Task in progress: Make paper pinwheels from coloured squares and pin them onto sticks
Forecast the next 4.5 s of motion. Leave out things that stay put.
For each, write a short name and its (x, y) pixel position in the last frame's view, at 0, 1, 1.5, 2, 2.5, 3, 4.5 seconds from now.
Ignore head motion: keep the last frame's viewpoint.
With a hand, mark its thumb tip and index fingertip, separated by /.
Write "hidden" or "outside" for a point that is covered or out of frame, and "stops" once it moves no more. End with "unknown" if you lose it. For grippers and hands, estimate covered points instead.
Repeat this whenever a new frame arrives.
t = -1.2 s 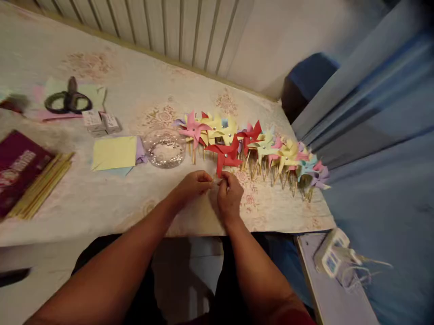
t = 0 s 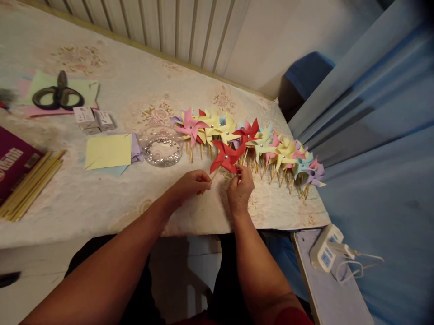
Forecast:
red paper pinwheel on a thin stick: (227, 156) (221, 153) (219, 151) (209, 143) (210, 146) (205, 146) (201, 148)
left hand: (211, 187)/(209, 184) (212, 186)/(208, 184) (212, 184)/(208, 182) (207, 176)/(203, 177) (208, 178)/(203, 177) (206, 171)/(200, 172) (204, 173)/(200, 173)
right hand: (239, 177)/(234, 167) (224, 179)/(219, 169) (219, 179)/(215, 169) (204, 182)/(205, 176) (200, 182)/(205, 176) (199, 184)/(203, 178) (196, 184)/(199, 183)

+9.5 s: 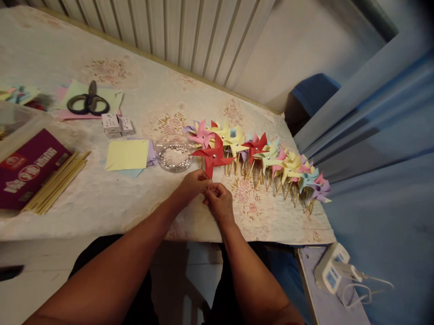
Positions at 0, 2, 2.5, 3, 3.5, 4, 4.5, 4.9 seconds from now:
red paper pinwheel on a thin stick: (214, 156) hidden (215, 217) (215, 217) (215, 224) (214, 246) (208, 286) (234, 259)
bare wooden stick: hidden hidden (74, 171) (147, 193) (161, 197) stops
left hand: (211, 183)/(208, 182) (52, 194)/(55, 183) (58, 202)/(60, 186) (138, 216)/(142, 216) (147, 218)/(146, 214) stops

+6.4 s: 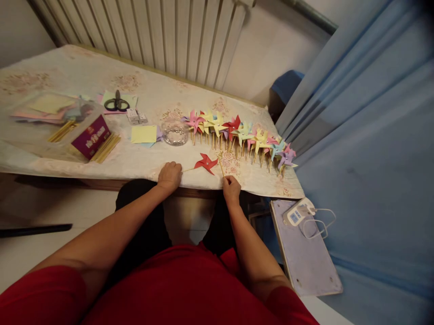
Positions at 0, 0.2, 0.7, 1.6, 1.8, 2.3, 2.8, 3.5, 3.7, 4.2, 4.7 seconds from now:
bare wooden stick: (222, 169) (221, 170) (211, 175) (208, 178) stops
left hand: (181, 172)/(180, 172) (180, 169)/(180, 171) (168, 170)/(169, 169) (197, 170)/(200, 168) (197, 169)/(200, 168) (197, 169)/(199, 168) (198, 169)/(200, 167) stops
right hand: (226, 179)/(223, 181) (225, 179)/(222, 181) (220, 182)/(217, 183) (217, 183)/(215, 184) (216, 183)/(214, 183) (214, 182)/(212, 183) stops

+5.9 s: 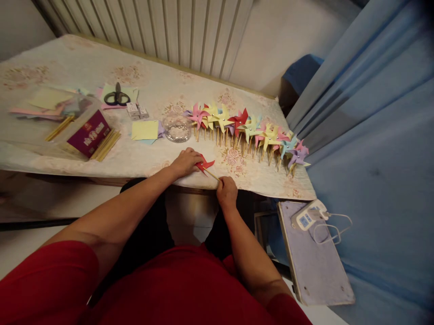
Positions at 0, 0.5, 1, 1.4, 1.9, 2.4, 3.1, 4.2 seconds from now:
red paper pinwheel on a thin stick: (203, 164) (202, 164) (199, 165) (198, 172) (199, 172) (201, 171) stops
bare wooden stick: (212, 175) (226, 172) (224, 172) (222, 170) (218, 176) (217, 178) stops
left hand: (201, 169)/(204, 163) (184, 172)/(181, 169) (180, 163)/(178, 164) (180, 162)/(179, 165) (194, 172)/(196, 170) (200, 177)/(199, 173) (201, 176)/(199, 174) (203, 175)/(200, 174)
right hand: (222, 181)/(218, 181) (236, 180)/(232, 180) (233, 179)/(230, 179) (233, 178)/(229, 177) (231, 180)/(226, 180) (230, 180)/(225, 181) (228, 180)/(223, 181) (223, 179)/(218, 182)

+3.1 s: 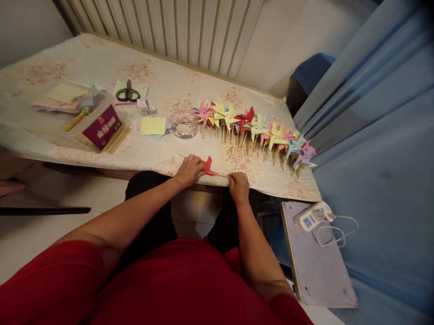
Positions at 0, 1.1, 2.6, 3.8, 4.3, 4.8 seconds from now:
bare wooden stick: (220, 175) (218, 175) (228, 169) (228, 169) (226, 169) (223, 172)
left hand: (205, 172)/(204, 170) (208, 171)/(204, 169) (193, 155)/(193, 156) (201, 155)/(200, 147) (206, 165)/(200, 155) (205, 166)/(201, 155)
right hand: (232, 177)/(227, 178) (227, 176)/(222, 178) (240, 176)/(236, 176) (237, 174)/(234, 173) (237, 172)/(233, 173) (234, 173)/(229, 173)

